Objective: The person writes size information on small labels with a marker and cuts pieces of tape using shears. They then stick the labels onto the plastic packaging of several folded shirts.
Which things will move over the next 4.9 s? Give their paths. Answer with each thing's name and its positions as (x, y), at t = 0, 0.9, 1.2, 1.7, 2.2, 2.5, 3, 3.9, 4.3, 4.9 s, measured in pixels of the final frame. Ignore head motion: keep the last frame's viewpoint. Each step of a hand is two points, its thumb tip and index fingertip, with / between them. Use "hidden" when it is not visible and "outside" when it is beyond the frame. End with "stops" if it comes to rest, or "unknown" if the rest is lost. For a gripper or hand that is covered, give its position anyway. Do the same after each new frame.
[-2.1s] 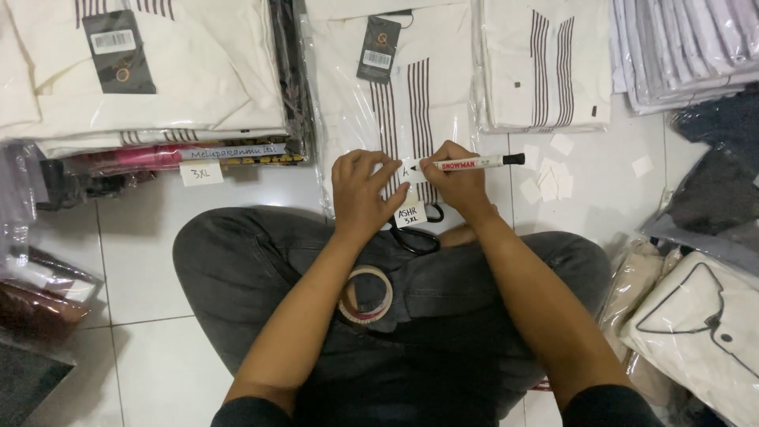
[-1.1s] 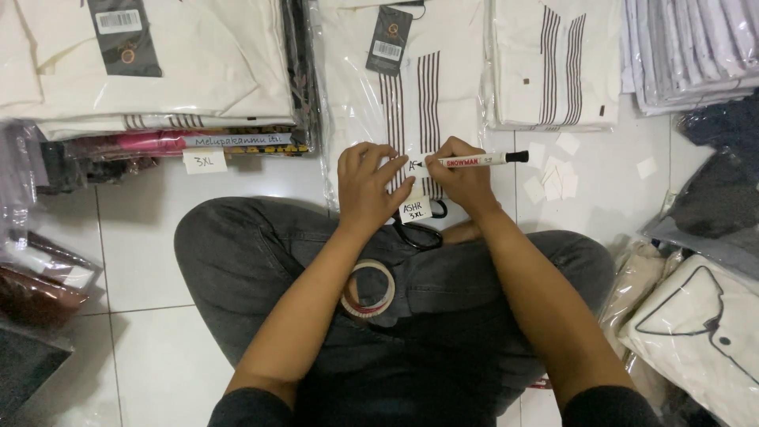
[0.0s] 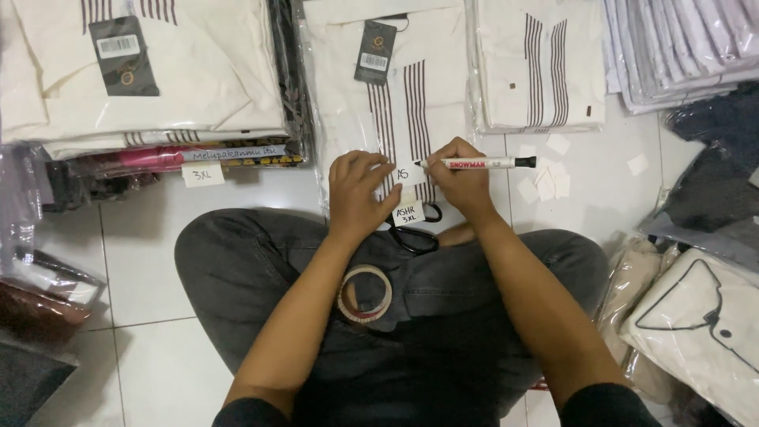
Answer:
white marker pen: (477, 163) (460, 162) (459, 162) (467, 159) (462, 159) (464, 159) (472, 163) (462, 161) (480, 161) (465, 166)
black marker cap: (525, 161) (503, 156) (500, 155) (513, 150) (502, 151) (505, 147) (519, 158) (501, 152) (530, 156) (511, 162)
right hand: (433, 161)/(438, 167) (419, 161)/(428, 171) (417, 164)/(427, 173) (423, 160)/(433, 170) (420, 163)/(432, 173) (422, 165)/(433, 174) (431, 164)/(436, 171) (422, 162)/(431, 174) (436, 162)/(442, 170) (422, 170)/(426, 168)

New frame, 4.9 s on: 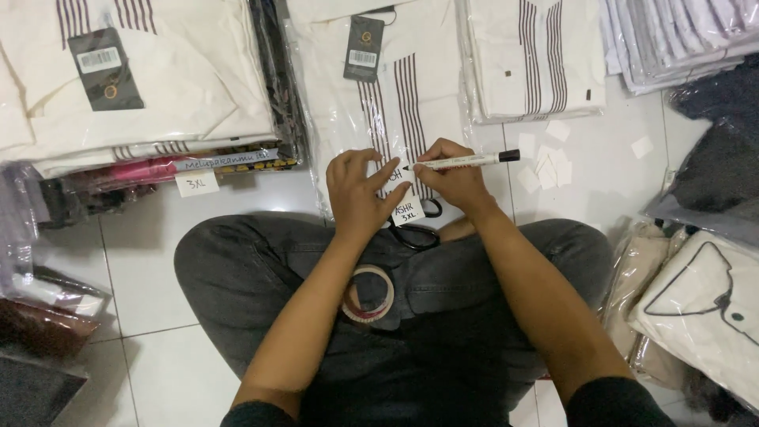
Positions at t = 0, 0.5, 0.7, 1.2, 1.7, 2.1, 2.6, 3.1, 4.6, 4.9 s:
black marker cap: (509, 155) (497, 155) (497, 153) (505, 153) (497, 154) (500, 154) (496, 155) (503, 149) (518, 169) (520, 163)
left hand: (407, 182)/(399, 162) (407, 182)/(398, 162) (406, 182)/(398, 162) (405, 182)/(397, 162) (405, 182)/(396, 162) (406, 183)/(397, 163) (406, 183)/(397, 164) (408, 183)/(399, 164) (399, 191)/(385, 166) (398, 190)/(384, 167)

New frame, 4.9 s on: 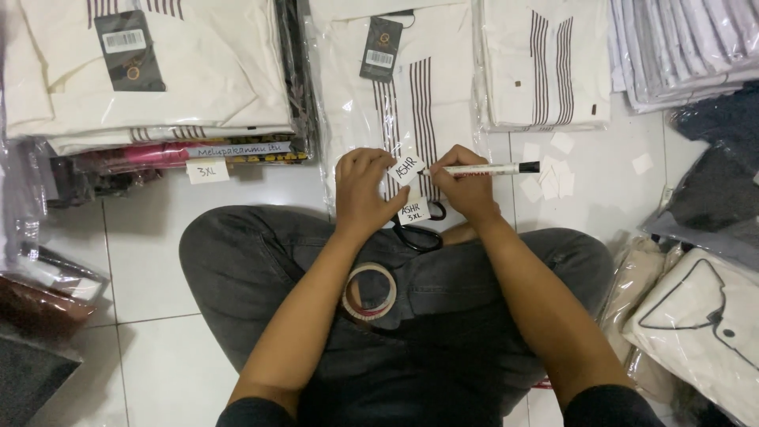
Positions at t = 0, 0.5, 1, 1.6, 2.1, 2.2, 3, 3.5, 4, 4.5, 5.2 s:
white marker pen: (479, 170) (466, 173) (469, 168) (465, 173) (460, 173) (460, 173) (458, 174) (463, 171) (460, 171) (479, 169) (464, 169)
black marker cap: (529, 167) (511, 168) (513, 160) (512, 167) (506, 170) (504, 170) (500, 172) (507, 167) (502, 168) (527, 170) (506, 167)
right hand: (435, 172)/(437, 173) (427, 176)/(429, 177) (427, 176)/(429, 176) (424, 178)/(426, 177) (418, 174)/(426, 179) (417, 173)/(426, 180) (417, 175)/(424, 182) (421, 172)/(429, 180) (420, 170)/(430, 180) (437, 167)/(439, 173) (426, 168)/(429, 175)

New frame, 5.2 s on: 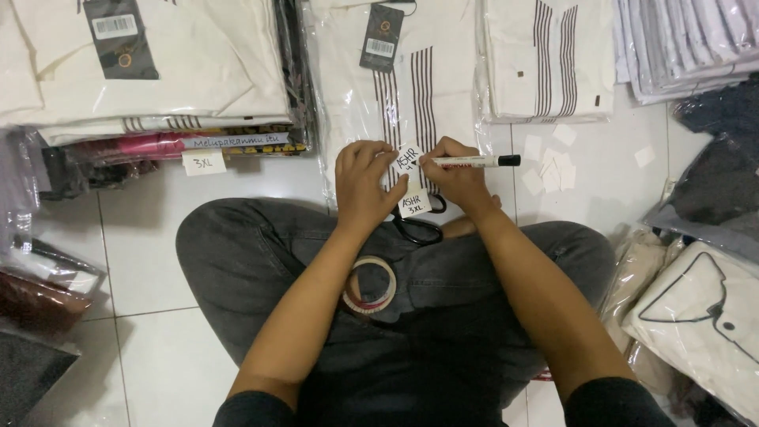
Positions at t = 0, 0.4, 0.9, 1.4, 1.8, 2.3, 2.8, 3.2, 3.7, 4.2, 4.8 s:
white marker pen: (466, 161) (467, 162) (467, 159) (467, 160) (486, 168) (473, 161) (468, 161) (469, 161) (473, 159) (539, 159) (513, 177)
black marker cap: (509, 160) (509, 157) (512, 156) (511, 157) (533, 175) (518, 161) (511, 161) (512, 159) (516, 157) (582, 148) (491, 165)
small white paper label (ASHR 4XL): (408, 158) (408, 159) (408, 159) (409, 160) (408, 161) (407, 159) (406, 159) (407, 160) (408, 161) (412, 166) (422, 165)
left hand: (406, 175)/(397, 155) (405, 176)/(397, 155) (405, 176)/(397, 156) (405, 176)/(398, 156) (406, 176)/(396, 153) (408, 173)/(396, 155) (408, 173)/(395, 155) (408, 174)/(395, 156) (409, 175)/(396, 156) (398, 173)/(401, 142) (422, 209)/(409, 211)
right hand: (428, 161)/(431, 167) (428, 164)/(434, 171) (427, 163)/(434, 171) (429, 162)/(437, 170) (445, 160)/(449, 165) (430, 162)/(435, 167) (427, 160)/(434, 169) (431, 161)/(435, 169) (435, 158)/(441, 166) (487, 162)/(487, 165) (470, 218)/(460, 192)

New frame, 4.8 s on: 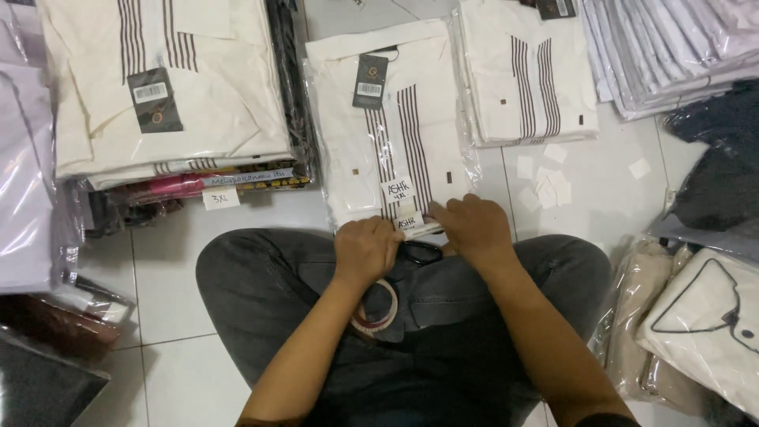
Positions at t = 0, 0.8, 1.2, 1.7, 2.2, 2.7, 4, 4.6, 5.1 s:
white marker pen: (473, 192) (455, 215) (446, 215) (447, 218) (524, 172) (479, 201) (470, 205) stops
black marker cap: (461, 183) (371, 209) (385, 214) (396, 228) (496, 194) (461, 226) stops
left hand: (398, 228)/(390, 231) (361, 206)/(370, 197) (377, 215)/(380, 206) (402, 233)/(401, 222) (351, 252)/(356, 239) (336, 308)/(353, 277) (358, 280)/(359, 285) (374, 296)/(364, 276) (382, 295)/(374, 271)
right hand: (450, 235)/(439, 212) (433, 214)/(427, 207) (426, 210)/(421, 209) (424, 214)/(423, 222) (512, 179)/(515, 185) (490, 197)/(494, 204) (369, 330)/(402, 333) (370, 338)/(382, 313) (412, 227)/(415, 227)

